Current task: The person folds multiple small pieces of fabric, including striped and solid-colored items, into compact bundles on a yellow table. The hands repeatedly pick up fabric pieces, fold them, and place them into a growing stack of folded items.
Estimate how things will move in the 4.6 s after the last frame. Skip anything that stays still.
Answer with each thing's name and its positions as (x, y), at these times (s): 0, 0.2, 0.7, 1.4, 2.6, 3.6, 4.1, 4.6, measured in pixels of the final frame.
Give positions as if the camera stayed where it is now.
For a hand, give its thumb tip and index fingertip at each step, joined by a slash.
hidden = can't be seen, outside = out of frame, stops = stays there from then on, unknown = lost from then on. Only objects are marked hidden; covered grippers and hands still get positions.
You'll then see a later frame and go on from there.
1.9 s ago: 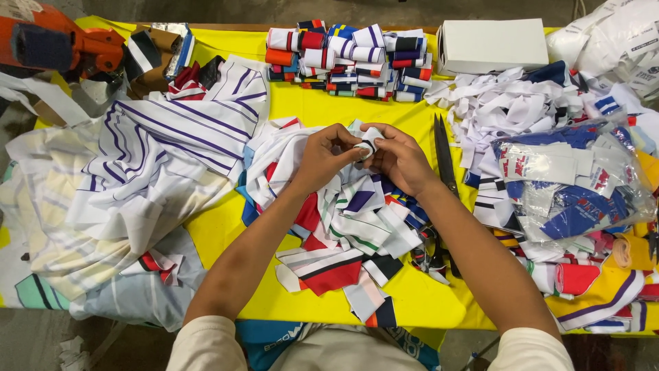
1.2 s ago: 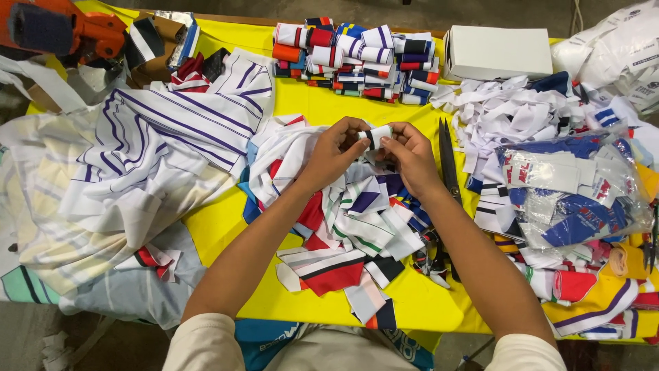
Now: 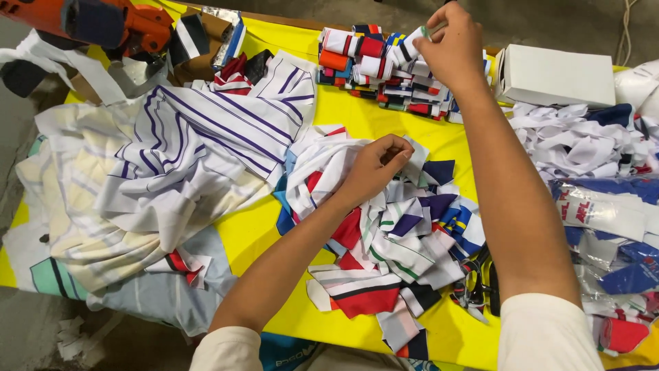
white fabric roll with dark stripe: (410, 45) (412, 36) (420, 56) stops
bunch of multicolored fabric strips: (386, 216) (386, 216) (386, 216) (405, 189) (359, 167) (479, 163) (453, 217) (412, 209)
left hand: (410, 153)/(414, 149) (406, 153)/(413, 151) (407, 150)/(412, 147) (392, 194)/(384, 159) (346, 135)/(344, 98) (353, 100)/(373, 68) (360, 192)/(366, 137) (371, 189)/(380, 173)
right hand: (415, 38)/(429, 27) (420, 25)/(433, 31) (423, 118)/(435, 112) (458, 178)/(425, 148) (386, 217)/(380, 192) (539, 159)/(541, 124) (509, 158)/(520, 131) (482, 184)/(462, 162)

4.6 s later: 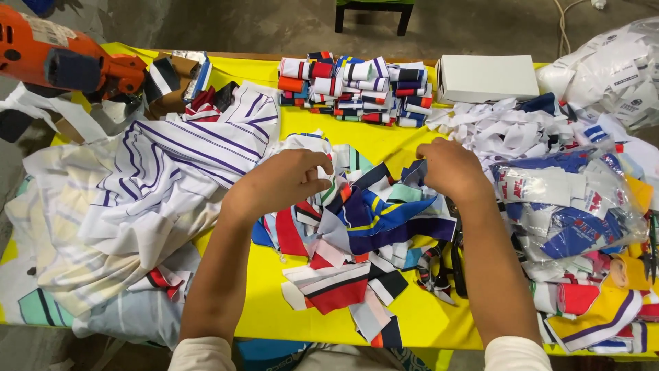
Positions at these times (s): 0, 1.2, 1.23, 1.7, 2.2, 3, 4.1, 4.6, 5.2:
bunch of multicolored fabric strips: (366, 201) (352, 223) stops
navy fabric strip with white back: (415, 173) (414, 132) (419, 128) (364, 185) (373, 187) (450, 125) (446, 188) (385, 187) (377, 181)
left hand: (324, 186)/(334, 172) (351, 180)/(354, 174) (347, 181)/(351, 177) (342, 191)/(357, 185) (371, 224)/(372, 139) (295, 152)/(296, 139) (302, 159)/(303, 125) (389, 200)/(388, 191) (370, 165)/(377, 181)
right hand: (433, 176)/(415, 158) (486, 102)/(479, 92) (493, 100)/(486, 89) (395, 197)/(383, 139) (394, 191)/(377, 186) outside/(658, 86) (580, 88)/(580, 88) (403, 177)/(390, 165) (380, 184)/(380, 156)

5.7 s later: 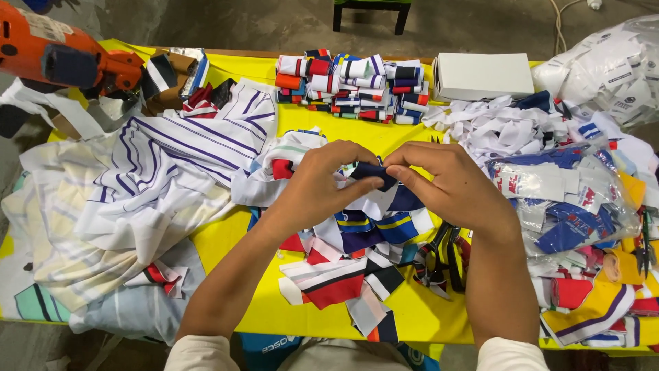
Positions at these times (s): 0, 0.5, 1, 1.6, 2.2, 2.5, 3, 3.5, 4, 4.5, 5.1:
navy fabric strip with white back: (373, 177) (372, 175) (372, 169) (371, 169) (373, 170) (378, 173) (379, 170) (378, 161) (382, 160) (387, 149) (390, 172)
left hand: (376, 185)/(381, 161) (373, 170)/(379, 163) (372, 172)/(372, 165) (370, 169)/(375, 153) (369, 169)/(378, 156) (377, 175)/(388, 159) (375, 160)/(384, 148) (375, 156)/(381, 149) (379, 161)/(385, 152) (372, 157)/(378, 141) (363, 168)/(390, 167)
right hand: (393, 168)/(377, 166) (390, 168)/(375, 161) (389, 170)/(375, 159) (393, 161)/(382, 153) (388, 166)/(376, 157) (394, 168)/(384, 156) (412, 148)/(391, 147) (401, 155)/(389, 155) (397, 158)/(387, 157) (396, 156)/(388, 143) (434, 154)/(413, 153)

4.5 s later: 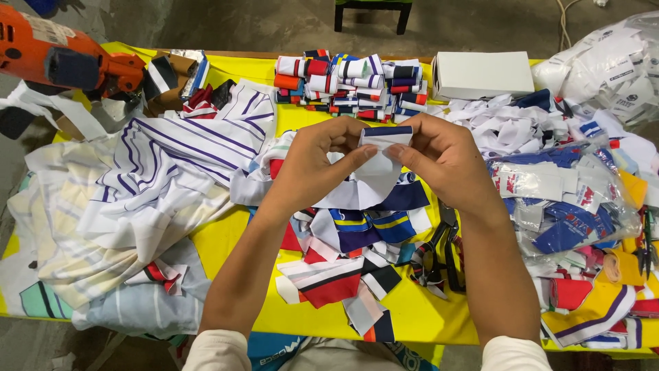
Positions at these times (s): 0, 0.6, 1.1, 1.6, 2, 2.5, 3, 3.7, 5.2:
navy fabric strip with white back: (384, 144) (386, 167) (385, 154) (391, 148) (392, 147) (387, 170) (385, 148) (410, 127) (302, 122)
left hand: (369, 152)/(374, 136) (359, 163)/(385, 161) (374, 154)/(384, 136) (377, 156)/(385, 135) (378, 160)/(385, 139) (355, 157)/(384, 161) (374, 148)/(380, 132) (410, 178)/(398, 140) (213, 70)/(222, 71)
right hand: (393, 151)/(385, 138) (431, 149)/(410, 148) (399, 156)/(403, 136) (398, 155)/(393, 137) (401, 156)/(391, 138) (421, 152)/(395, 152) (394, 154)/(388, 132) (419, 124)/(421, 119) (391, 149)/(379, 137)

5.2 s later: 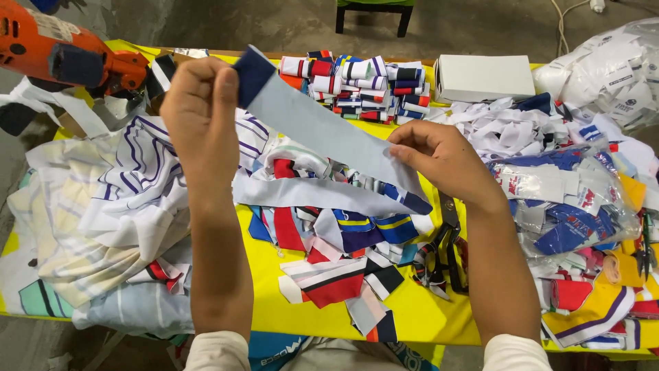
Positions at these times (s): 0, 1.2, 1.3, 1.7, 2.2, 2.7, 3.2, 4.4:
navy fabric strip with white back: (309, 122) (385, 139) (386, 140) (386, 161) (388, 146) (387, 140) stops
left hand: (223, 68)/(232, 69) (373, 147)/(381, 130) (381, 150)/(389, 125) (371, 154)/(388, 146) (382, 147)/(387, 131) (387, 144)/(386, 128) (375, 135)/(379, 124) (380, 138)/(384, 124)
right hand: (396, 150)/(384, 138) (398, 152)/(392, 135) (399, 150)/(392, 132) (425, 150)/(400, 145) (401, 147)/(401, 126) (396, 139)/(389, 132) (396, 149)/(391, 134) (402, 132)/(402, 111)

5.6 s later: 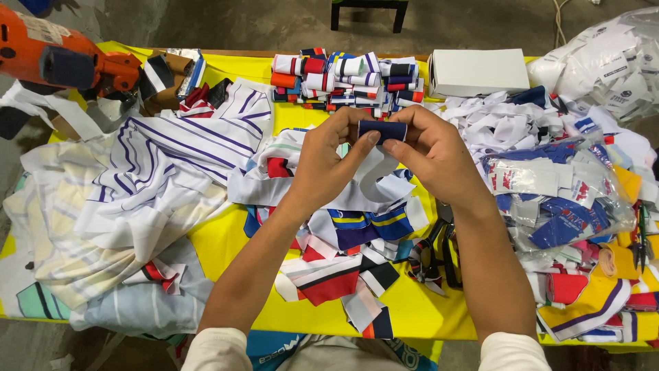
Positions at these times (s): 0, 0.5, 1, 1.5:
right hand: (387, 146)/(382, 128) (390, 142)/(378, 144) (393, 137)/(376, 140) (392, 141)/(382, 136)

